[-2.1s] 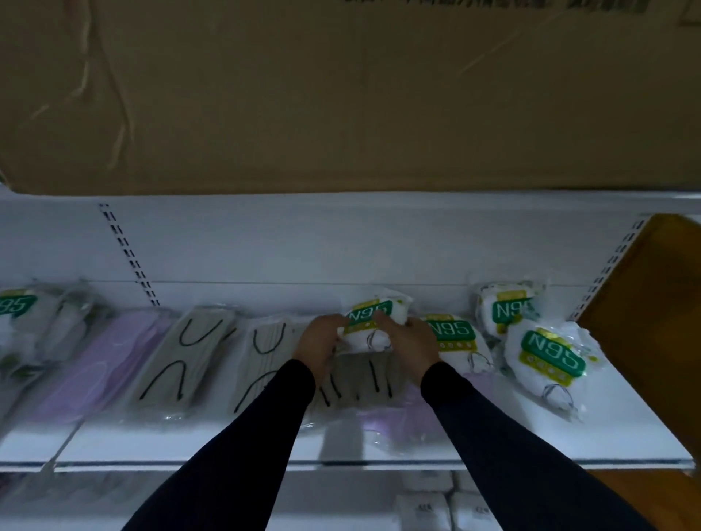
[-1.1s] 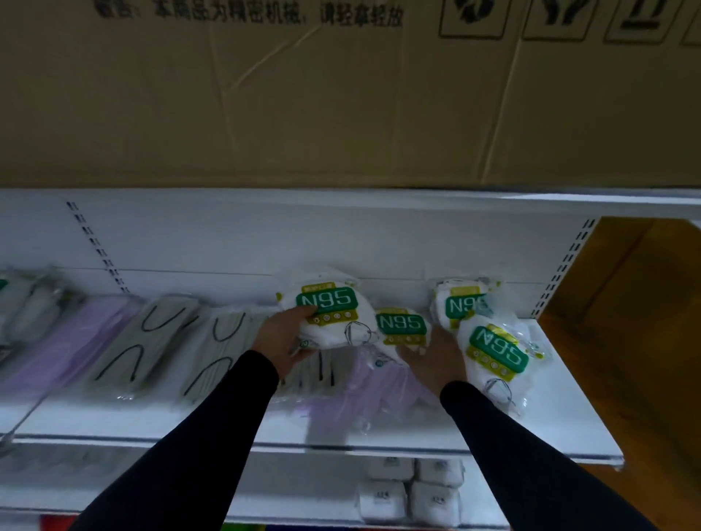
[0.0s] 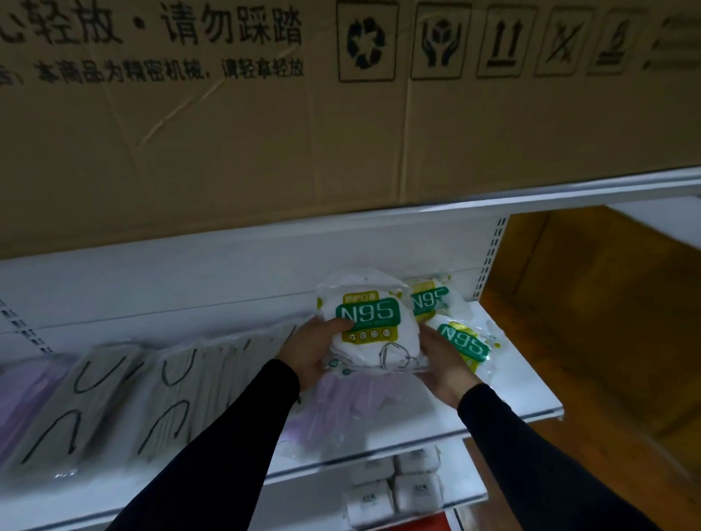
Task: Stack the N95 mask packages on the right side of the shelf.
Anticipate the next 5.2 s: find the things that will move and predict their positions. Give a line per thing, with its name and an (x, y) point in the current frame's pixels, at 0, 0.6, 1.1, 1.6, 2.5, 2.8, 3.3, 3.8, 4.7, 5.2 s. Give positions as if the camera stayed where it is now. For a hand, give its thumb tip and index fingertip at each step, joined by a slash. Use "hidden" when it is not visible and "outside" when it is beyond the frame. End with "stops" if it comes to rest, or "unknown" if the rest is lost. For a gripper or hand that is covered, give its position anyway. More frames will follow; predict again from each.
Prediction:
N95 mask package: (369, 325) (396, 328) (437, 331) (338, 322) (333, 313) (232, 356) outside outside outside outside
N95 mask package: (378, 365) (406, 374) hidden hidden hidden hidden hidden hidden hidden hidden
N95 mask package: (466, 344) (464, 347) (442, 382) (358, 368) hidden hidden hidden hidden hidden hidden
N95 mask package: (428, 299) (428, 299) (426, 304) (425, 308) (389, 333) (300, 386) (79, 452) outside hidden hidden
left hand: (353, 324)/(359, 320) (384, 325)/(384, 320) (420, 330)/(428, 323) (328, 324)/(333, 319) (322, 318)/(327, 305) (206, 372)/(231, 356) outside outside outside outside
right hand: (401, 328)/(386, 324) (466, 357)/(484, 360) (482, 334)/(452, 340) (449, 307)/(470, 302) (397, 311)/(387, 313) (303, 349)/(287, 345) (10, 390)/outside outside outside outside

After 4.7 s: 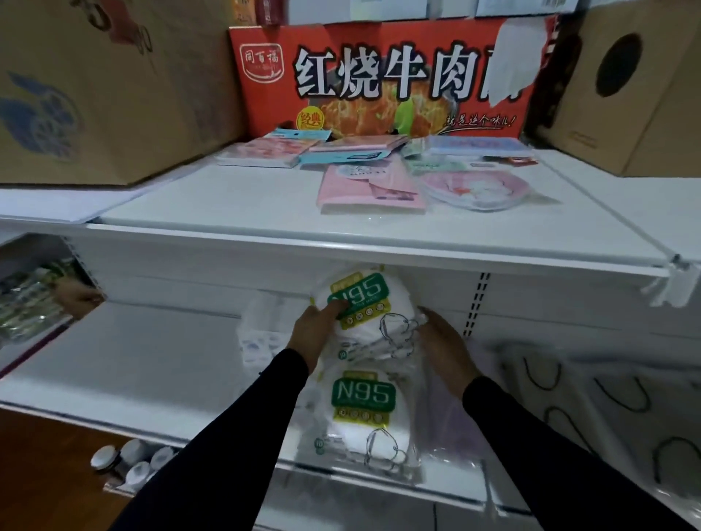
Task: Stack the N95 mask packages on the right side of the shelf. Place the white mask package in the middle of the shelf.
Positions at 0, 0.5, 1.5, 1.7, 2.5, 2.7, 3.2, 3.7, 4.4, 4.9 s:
N95 mask package: (364, 307) (360, 308) (361, 388) (361, 386) (368, 374) stops
grey-white mask package with black loops: (646, 427) (646, 427) (646, 427) (646, 427) (646, 427) (646, 427) (646, 427) (646, 427) (684, 435) (684, 430)
left hand: (345, 298)/(342, 311) (348, 304)/(339, 307) (353, 367)/(323, 357) (353, 364)/(317, 353) (349, 299)/(330, 314) (358, 296)/(331, 295) (398, 267)/(385, 257) (613, 356)/(594, 334) outside outside
right hand: (415, 314)/(408, 309) (395, 304)/(387, 307) (403, 367)/(409, 349) (403, 361)/(406, 353) (408, 364)/(412, 347) (407, 367)/(409, 350) (460, 345)/(462, 343) (669, 418)/(664, 413) outside outside

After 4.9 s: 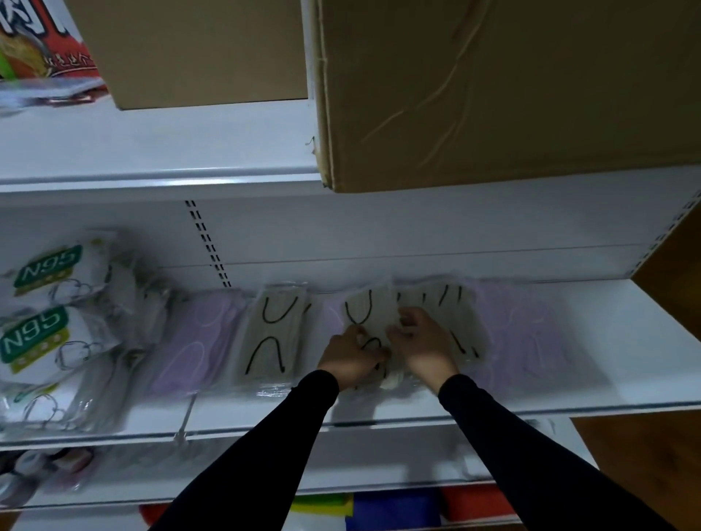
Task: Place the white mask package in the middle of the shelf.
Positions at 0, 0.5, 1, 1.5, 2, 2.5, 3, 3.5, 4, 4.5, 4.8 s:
grey-white mask package with black loops: (367, 334) (424, 336) (397, 334) (288, 326) (286, 334) (271, 335) stops
grey-white mask packages with black loops: (447, 320) (447, 320) (447, 320) (447, 320) (447, 320) (447, 320) (421, 330) (429, 328) (434, 329) (438, 328) (440, 327)
left hand: (391, 348)/(372, 344) (357, 346)/(368, 350) (397, 324)/(402, 322) (271, 321)/(266, 308) (269, 341)/(251, 332) (305, 307)/(300, 294) (369, 345)/(367, 344) (418, 350)/(416, 360) (430, 343)/(419, 336) (448, 345)/(439, 329) (454, 343)/(443, 330)
right hand: (388, 329)/(397, 315) (422, 331)/(422, 329) (391, 329)/(385, 318) (298, 327)/(296, 332) (288, 347)/(304, 344) (365, 323)/(371, 320) (436, 339)/(440, 321) (453, 341)/(453, 351) (463, 339)/(464, 337) stops

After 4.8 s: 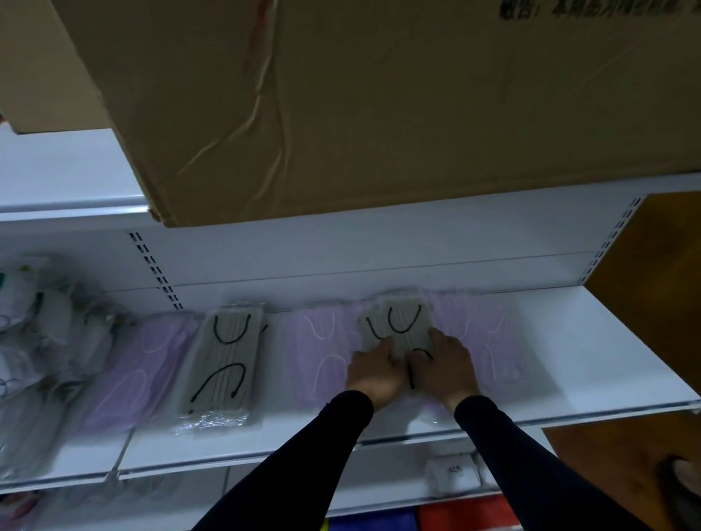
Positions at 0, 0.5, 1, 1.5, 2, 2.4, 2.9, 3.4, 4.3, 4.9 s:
grey-white mask packages with black loops: (400, 340) (405, 340) (393, 341) (370, 350) (370, 335) (350, 328) (266, 340) (237, 328) (219, 349) (218, 354)
left hand: (404, 359)/(397, 346) (401, 340)/(394, 347) (391, 350)/(392, 337) (357, 358)/(358, 366) (339, 346)/(349, 330) (332, 326)/(344, 323) unknown
right hand: (415, 354)/(423, 352) (421, 353)/(430, 362) (439, 347)/(437, 334) (398, 338)/(409, 331) (417, 329)/(415, 324) (382, 326)/(376, 318) (303, 329)/(288, 322) (232, 289)/(224, 309) (221, 348)/(238, 362) (226, 346)/(253, 340)

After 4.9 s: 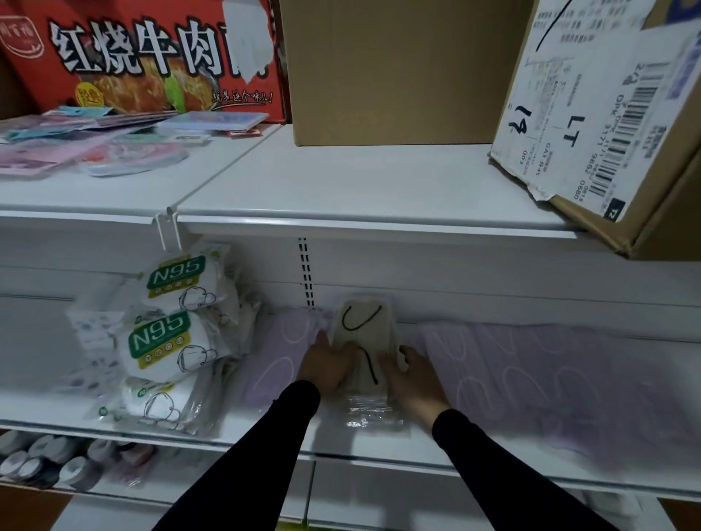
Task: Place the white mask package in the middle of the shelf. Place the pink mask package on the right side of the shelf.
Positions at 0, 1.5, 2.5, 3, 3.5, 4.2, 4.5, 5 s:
pink mask package: (460, 372) (481, 357) (480, 376) (481, 381) (479, 381) (487, 390) (484, 382) (414, 348)
left hand: (357, 342)/(327, 334) (484, 368)/(461, 357) (488, 388)/(467, 379) (479, 384)/(438, 383) (496, 389)/(456, 385) (516, 393)/(486, 387) (514, 393)/(481, 384) (415, 341)/(421, 338)
right hand: (379, 351)/(393, 348) (540, 396)/(527, 385) (539, 407)/(540, 425) (525, 390)/(519, 379) (514, 404)/(508, 374) (515, 403)/(507, 374) (519, 398)/(516, 369) (431, 331)/(415, 340)

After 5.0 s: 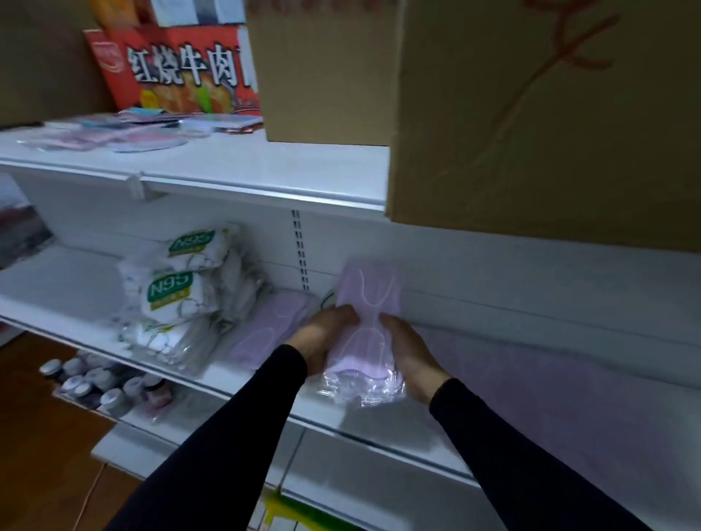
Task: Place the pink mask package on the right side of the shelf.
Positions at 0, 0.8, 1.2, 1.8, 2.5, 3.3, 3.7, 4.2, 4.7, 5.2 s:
pink mask package: (366, 331) (286, 314) (280, 311) (263, 319) stops
bunch of pink mask packages: (559, 411) (559, 411) (559, 411) (559, 411) (492, 398) (505, 412) (511, 417) (491, 411) (450, 408) (419, 378)
left hand: (357, 320)/(367, 320) (264, 319)/(256, 302) (265, 302)/(264, 295) (444, 364)/(426, 345) (481, 378)/(439, 360) (513, 393)/(475, 368) (532, 399)/(496, 367) (530, 399)/(514, 400) (484, 400)/(488, 390) (457, 373)/(460, 363)
right hand: (375, 314)/(366, 324) (283, 299)/(296, 312) (278, 262)/(271, 282) (557, 404)/(557, 416) (538, 419)/(579, 395) (594, 416)/(633, 421) (588, 392)/(590, 421) (546, 396)/(575, 409) (506, 398)/(525, 401) (464, 353)/(465, 346)

